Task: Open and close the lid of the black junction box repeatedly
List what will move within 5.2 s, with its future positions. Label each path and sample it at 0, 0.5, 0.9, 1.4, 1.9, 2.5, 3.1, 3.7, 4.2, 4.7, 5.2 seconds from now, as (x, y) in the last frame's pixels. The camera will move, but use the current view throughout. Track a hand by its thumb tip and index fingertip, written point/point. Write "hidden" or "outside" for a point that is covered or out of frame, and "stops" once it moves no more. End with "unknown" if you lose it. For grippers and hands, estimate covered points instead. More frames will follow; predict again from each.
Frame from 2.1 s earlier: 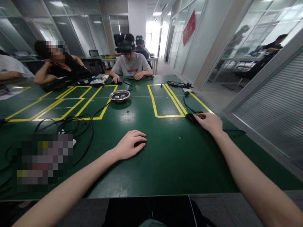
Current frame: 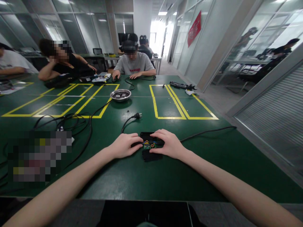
green circuit board with black power cord: (150, 145) (149, 143) (150, 153) (150, 152) (151, 152) (151, 152) (151, 151) (149, 144) (149, 146) stops
black junction box lid: (147, 135) (147, 135) (147, 135) (147, 135) (147, 135) (147, 135) (147, 135) (147, 135) (149, 136) (149, 138) (149, 143)
black junction box base: (152, 156) (151, 155) (151, 155) (151, 155) (151, 155) (151, 154) (152, 154) (149, 147) (150, 148) stops
left hand: (141, 145)/(142, 144) (141, 142)/(142, 142) (138, 152)/(137, 154) (138, 153)/(140, 152) (140, 153)/(142, 155) (142, 159)/(143, 154) (141, 151)/(142, 153) (140, 146)/(141, 144) (145, 152)/(147, 128) (145, 152)/(148, 136) (145, 152)/(147, 142)
right hand: (149, 152)/(149, 138) (157, 142)/(155, 138) (161, 151)/(162, 153) (161, 151)/(161, 153) (160, 151)/(162, 153) (159, 150)/(160, 153) (159, 149)/(159, 152) (157, 143)/(156, 146) (156, 139)/(151, 132) (154, 140)/(150, 137) (155, 148)/(153, 144)

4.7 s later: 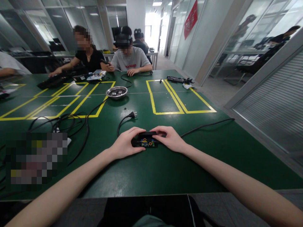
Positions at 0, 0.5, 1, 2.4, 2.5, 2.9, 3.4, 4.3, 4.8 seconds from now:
black junction box lid: (147, 134) (147, 139) (147, 140) (148, 137) (149, 137) (148, 137) (149, 140) (151, 140) (166, 116)
black junction box base: (149, 145) (148, 146) (147, 144) (148, 140) (149, 140) (149, 141) (149, 145) (152, 145) (166, 118)
left hand: (144, 149)/(146, 133) (144, 149)/(146, 138) (145, 145)/(146, 138) (147, 143)/(144, 138) (148, 143)/(146, 137) (151, 142)/(149, 137) (150, 149)/(151, 133) (149, 146)/(149, 139) (146, 141)/(150, 129)
right hand: (153, 136)/(149, 133) (154, 144)/(152, 140) (152, 145)/(148, 139) (152, 140)/(149, 135) (152, 140)/(149, 136) (151, 141)/(150, 137) (151, 139)/(150, 138) (153, 149)/(149, 139) (168, 121)/(170, 120)

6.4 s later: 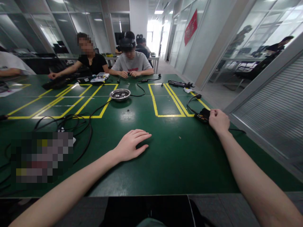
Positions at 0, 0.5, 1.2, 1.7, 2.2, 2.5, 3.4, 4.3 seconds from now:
green circuit board with black power cord: hidden (203, 117) (207, 115) (171, 126) (153, 148) (152, 146) (149, 143) (149, 141)
black junction box lid: hidden (199, 117) (200, 116) (167, 123) (150, 137) (149, 135) (148, 133) (148, 132)
black junction box base: hidden (204, 121) (205, 120) (169, 131) (156, 163) (155, 159) (150, 156) (150, 151)
left hand: (147, 145)/(153, 137) (148, 146)/(153, 138) (148, 146)/(153, 138) (148, 145)/(154, 137) (146, 148)/(149, 146) (145, 146)/(145, 146) (144, 147)/(143, 142) (138, 142)/(139, 142)

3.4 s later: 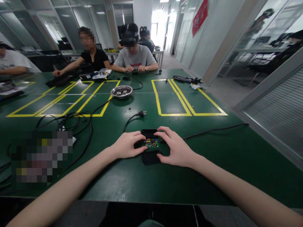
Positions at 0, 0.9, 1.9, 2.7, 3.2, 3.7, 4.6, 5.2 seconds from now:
black junction box base: (152, 158) (152, 153) (152, 148) (152, 147) (151, 144) stops
left hand: (146, 147)/(145, 142) (139, 143)/(140, 143) (139, 145)/(140, 146) (143, 148)/(139, 146) (143, 146)/(138, 145) (146, 146)/(146, 127) (146, 146)/(149, 128) (146, 145)/(148, 129)
right hand: (159, 154)/(154, 136) (165, 141)/(164, 142) (162, 143)/(161, 145) (162, 145)/(161, 147) (161, 143)/(160, 144) (156, 135)/(153, 128) stops

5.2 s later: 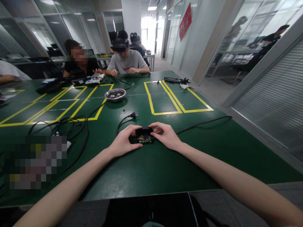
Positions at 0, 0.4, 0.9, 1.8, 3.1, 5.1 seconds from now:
green circuit board with black power cord: (145, 139) (145, 140) hidden hidden hidden (198, 111)
black junction box lid: (144, 131) (145, 134) (147, 139) (147, 139) (146, 139) (193, 111)
black junction box base: (146, 142) (146, 143) (147, 142) (147, 143) (146, 144) (199, 115)
left hand: (141, 144)/(142, 128) (142, 145)/(141, 134) (142, 141)/(141, 139) (146, 145)/(146, 137) stops
right hand: (151, 133)/(147, 128) (151, 135)/(149, 133) (151, 145)/(147, 138) (149, 143)/(146, 140) (147, 147)/(139, 137) (201, 109)/(206, 106)

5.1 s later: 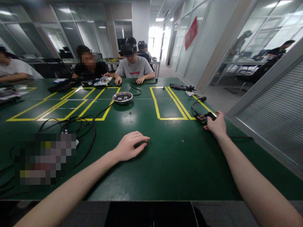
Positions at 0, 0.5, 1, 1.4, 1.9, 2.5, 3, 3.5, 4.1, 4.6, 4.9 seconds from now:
green circuit board with black power cord: (204, 119) (191, 126) (174, 135) (157, 144) (158, 144) (155, 144) (153, 146) (153, 144) (154, 143) (153, 142) (152, 141)
black junction box lid: (199, 119) (185, 123) (168, 128) (150, 134) (148, 134) (150, 134) (149, 133) (152, 134) stops
black junction box base: (205, 123) (192, 132) (174, 144) (156, 157) (158, 157) (157, 156) (157, 156) (157, 156) (156, 154) (155, 151) (154, 151)
left hand: (145, 143)/(151, 141) (146, 144)/(151, 143) (147, 145)/(150, 145) (149, 151)/(153, 138) (150, 154)/(151, 141) (149, 152)/(150, 138) (149, 152)/(150, 140) (150, 149)/(153, 138) (148, 143)/(148, 144) (147, 140)/(148, 140) (147, 139)/(146, 141)

